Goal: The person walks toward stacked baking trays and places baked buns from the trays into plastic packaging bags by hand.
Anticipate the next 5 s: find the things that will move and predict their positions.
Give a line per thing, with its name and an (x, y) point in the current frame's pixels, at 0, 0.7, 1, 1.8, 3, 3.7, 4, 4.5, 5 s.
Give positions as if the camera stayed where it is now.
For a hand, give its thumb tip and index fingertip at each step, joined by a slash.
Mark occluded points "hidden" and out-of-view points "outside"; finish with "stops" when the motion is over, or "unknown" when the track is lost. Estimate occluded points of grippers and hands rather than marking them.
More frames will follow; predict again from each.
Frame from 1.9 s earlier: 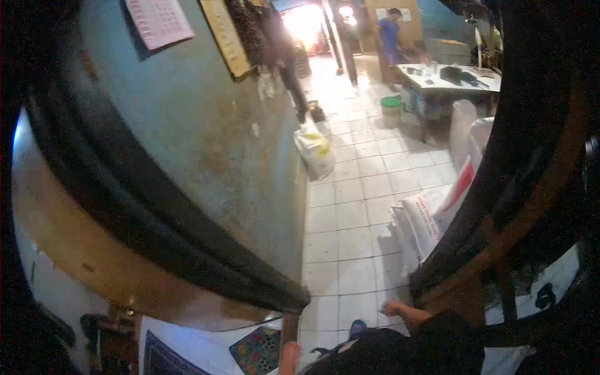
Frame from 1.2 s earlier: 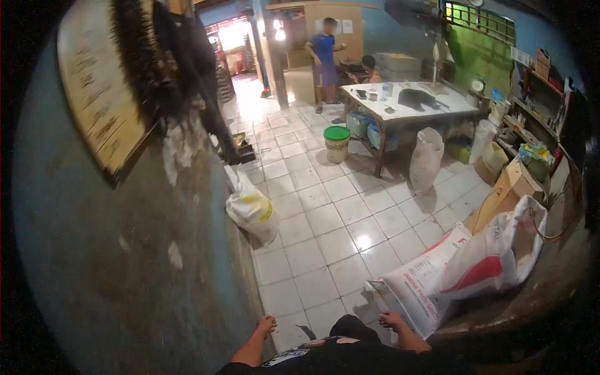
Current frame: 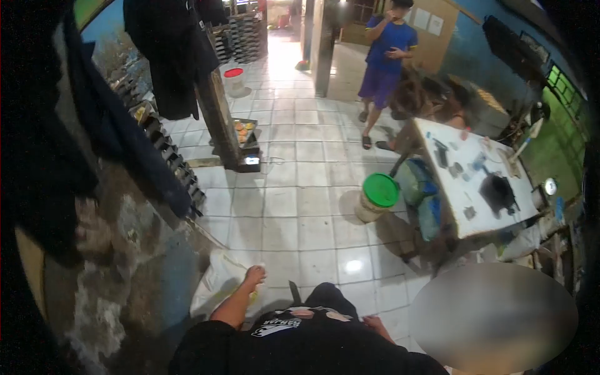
left hand: (263, 272)/(264, 272) (260, 188)/(261, 189) (256, 137)/(257, 140) (264, 91)/(264, 93) (242, 60)/(243, 60) (232, 55)/(232, 56) (237, 49)/(238, 51) (237, 46)/(237, 48) (235, 52)/(235, 53)
right hand: (362, 317)/(360, 318) (328, 141)/(329, 142) (313, 121)/(314, 125) (308, 67)/(309, 69) (262, 42)/(262, 43) (253, 47)/(254, 48) (248, 44)/(249, 44) stops

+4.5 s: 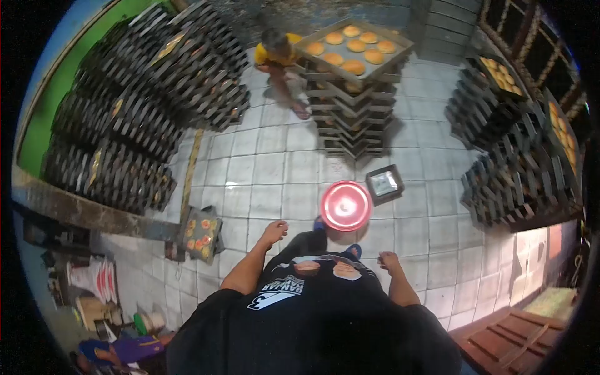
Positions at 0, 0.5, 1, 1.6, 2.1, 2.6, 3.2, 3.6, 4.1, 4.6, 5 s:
white bucket with red lid: (345, 207) (345, 207) (344, 194) (362, 197) hidden hidden hidden hidden hidden hidden hidden
small square metal tin: (384, 185) (384, 185) (384, 185) (384, 185) (384, 185) (384, 185) (384, 185) (384, 185) (385, 182) (388, 211) (386, 213)
stack of clear printed plastic bags: (383, 184) (383, 184) (383, 184) (383, 184) (383, 184) (383, 184) (383, 184) (383, 184) (383, 184) (383, 184) (382, 220)
left hand: (286, 226)/(287, 225) (269, 222)/(271, 223) (253, 198)/(255, 200) (288, 169)/(286, 166) (298, 166)/(294, 161) (303, 177)/(299, 172) (309, 173)/(306, 170) (308, 171)/(307, 167) (316, 168)/(314, 164) (324, 167)/(322, 163) (323, 167)/(321, 163)
right hand: (379, 252)/(378, 254) (361, 245)/(361, 248) (347, 208)/(348, 211) (367, 188)/(364, 181) (366, 207)/(368, 206) (369, 189)/(369, 188) (328, 186)/(329, 177) (344, 171)/(344, 168) (383, 198)/(385, 195) (372, 205)/(374, 208) (390, 220)/(390, 223)

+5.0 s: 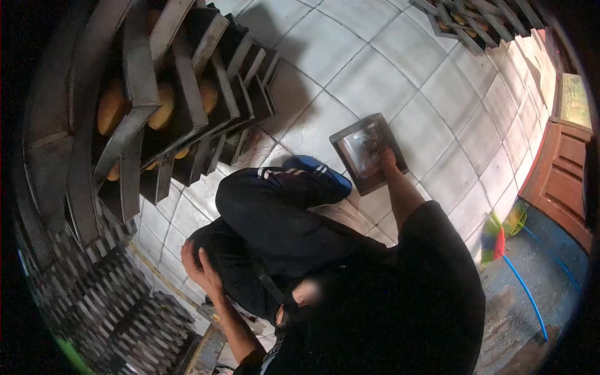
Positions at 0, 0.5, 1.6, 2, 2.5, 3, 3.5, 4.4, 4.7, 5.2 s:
stack of clear printed plastic bags: (363, 150) (360, 151) (360, 150) (361, 150) (327, 175) hidden hidden hidden hidden (186, 329)
left hand: (200, 250)/(193, 242) (201, 249)/(194, 241) (201, 250)/(193, 242) (199, 251)/(192, 244) (201, 253)/(191, 247) (197, 279)/(188, 271) (193, 278)/(183, 270) (193, 277)/(184, 269) (175, 310)/(164, 295) (194, 335)/(188, 319)
right hand: (376, 145)/(378, 145) (366, 152)/(370, 144) (361, 154)/(369, 147) (358, 157)/(365, 149) (351, 227)/(343, 183) unknown

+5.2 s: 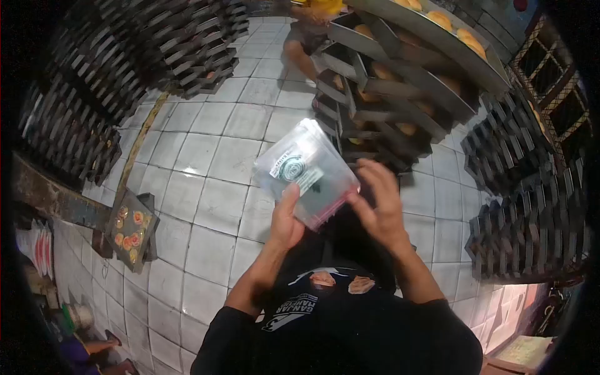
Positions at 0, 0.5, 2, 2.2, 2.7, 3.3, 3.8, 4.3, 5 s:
stack of clear printed plastic bags: (307, 174) (370, 196) (339, 226) stops
golden baked bun: (434, 28) (434, 28) (434, 28) (434, 28) (434, 28) (434, 28) (442, 27) (408, 71) (344, 150)
single clear plastic bag: hidden hidden hidden hidden hidden (348, 166) (352, 173) (327, 122) (338, 135)
left hand: (293, 185)/(307, 176) (343, 202)/(326, 180) (415, 220)/(407, 217) (432, 250)/(435, 244) (325, 224)/(331, 213) (328, 184)/(332, 188) (329, 185)/(337, 191) (310, 130)/(315, 134) (324, 142)/(338, 141)
right hand: (351, 200)/(361, 168) (381, 190)/(381, 182) (349, 177)/(354, 173) (351, 176)/(356, 170) (353, 214)/(358, 193) outside (429, 12)/(435, 21) (414, 81)/(410, 60) (344, 166)/(342, 148)

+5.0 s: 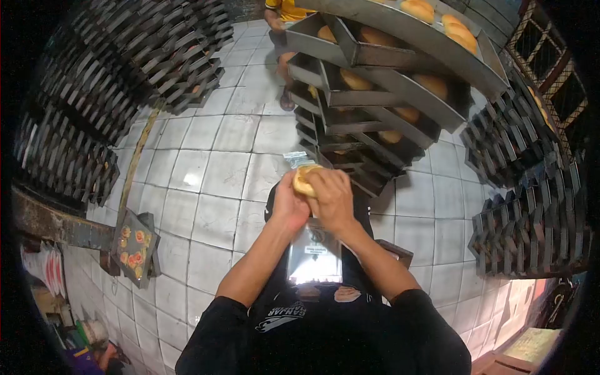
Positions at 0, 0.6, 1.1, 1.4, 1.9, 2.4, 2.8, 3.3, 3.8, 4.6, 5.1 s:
golden baked bun: (307, 180) (288, 161) (278, 172) (263, 176) (277, 178) (281, 200) (291, 201) (296, 185) (402, 4) stops
golden baked bun: outside outside outside outside outside outside outside outside outside outside (296, 10)
single clear plastic bag: (299, 164) (288, 162) (276, 177) (261, 181) (276, 182) (283, 201) (290, 193) (296, 183) (402, 4) stops
single clear plastic bag: hidden hidden hidden hidden hidden hidden hidden hidden hidden (281, 204) (261, 158)
left hand: (291, 168)/(306, 166) (273, 157)/(294, 150) (254, 167)/(278, 158) (243, 172)/(265, 161) (254, 171)/(277, 162) (265, 180)/(283, 177) (274, 169)/(281, 175) (271, 185)/(277, 186) (303, 238)/(302, 225) (264, 206)/(267, 209) (246, 165)/(255, 165)
right hand: (308, 198)/(303, 180) (298, 191)/(292, 175) (283, 213)/(293, 211) (289, 220)/(295, 215) (285, 211)/(289, 207) (299, 204)/(301, 193) (302, 165)/(306, 173) (320, 195)/(313, 201) (376, 174)/(382, 148) outside (276, 33)/(293, 19)

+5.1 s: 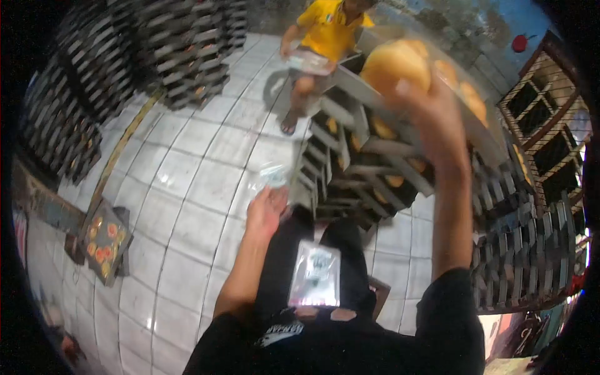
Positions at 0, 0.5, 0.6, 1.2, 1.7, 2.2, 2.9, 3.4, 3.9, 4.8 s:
golden baked bun: (396, 69) (322, 212) (303, 215) (306, 192) (298, 225) (310, 215) (400, 148) (421, 55) stops
golden baked bun: (481, 117) (481, 117) (481, 117) (481, 117) (481, 117) (481, 117) (481, 117) (481, 117) (482, 119) (349, 218)
single clear plastic bag: (270, 180) (298, 190) (292, 185) (306, 195) (300, 221) (308, 213) (400, 148) (421, 56) stops
single clear plastic bag: hidden hidden hidden hidden hidden hidden hidden (325, 264) (327, 233) (332, 201)
left hand: (268, 187)/(277, 188) (308, 195)/(323, 197) (300, 200)/(315, 200) (288, 190)/(313, 185) (284, 206)/(296, 203) (288, 199)/(292, 206) (323, 200)/(320, 189) (316, 271)/(316, 257) (320, 240)/(321, 246) (329, 197)/(340, 202)
right hand: (391, 90)/(391, 76) (327, 234)/(331, 216) (316, 239)/(315, 220) (318, 238)/(320, 233) (321, 231)/(321, 222) (335, 191)/(334, 204) (444, 172)/(470, 153) (339, 267)/(339, 252) (476, 103)/(480, 113) (349, 231)/(360, 211)

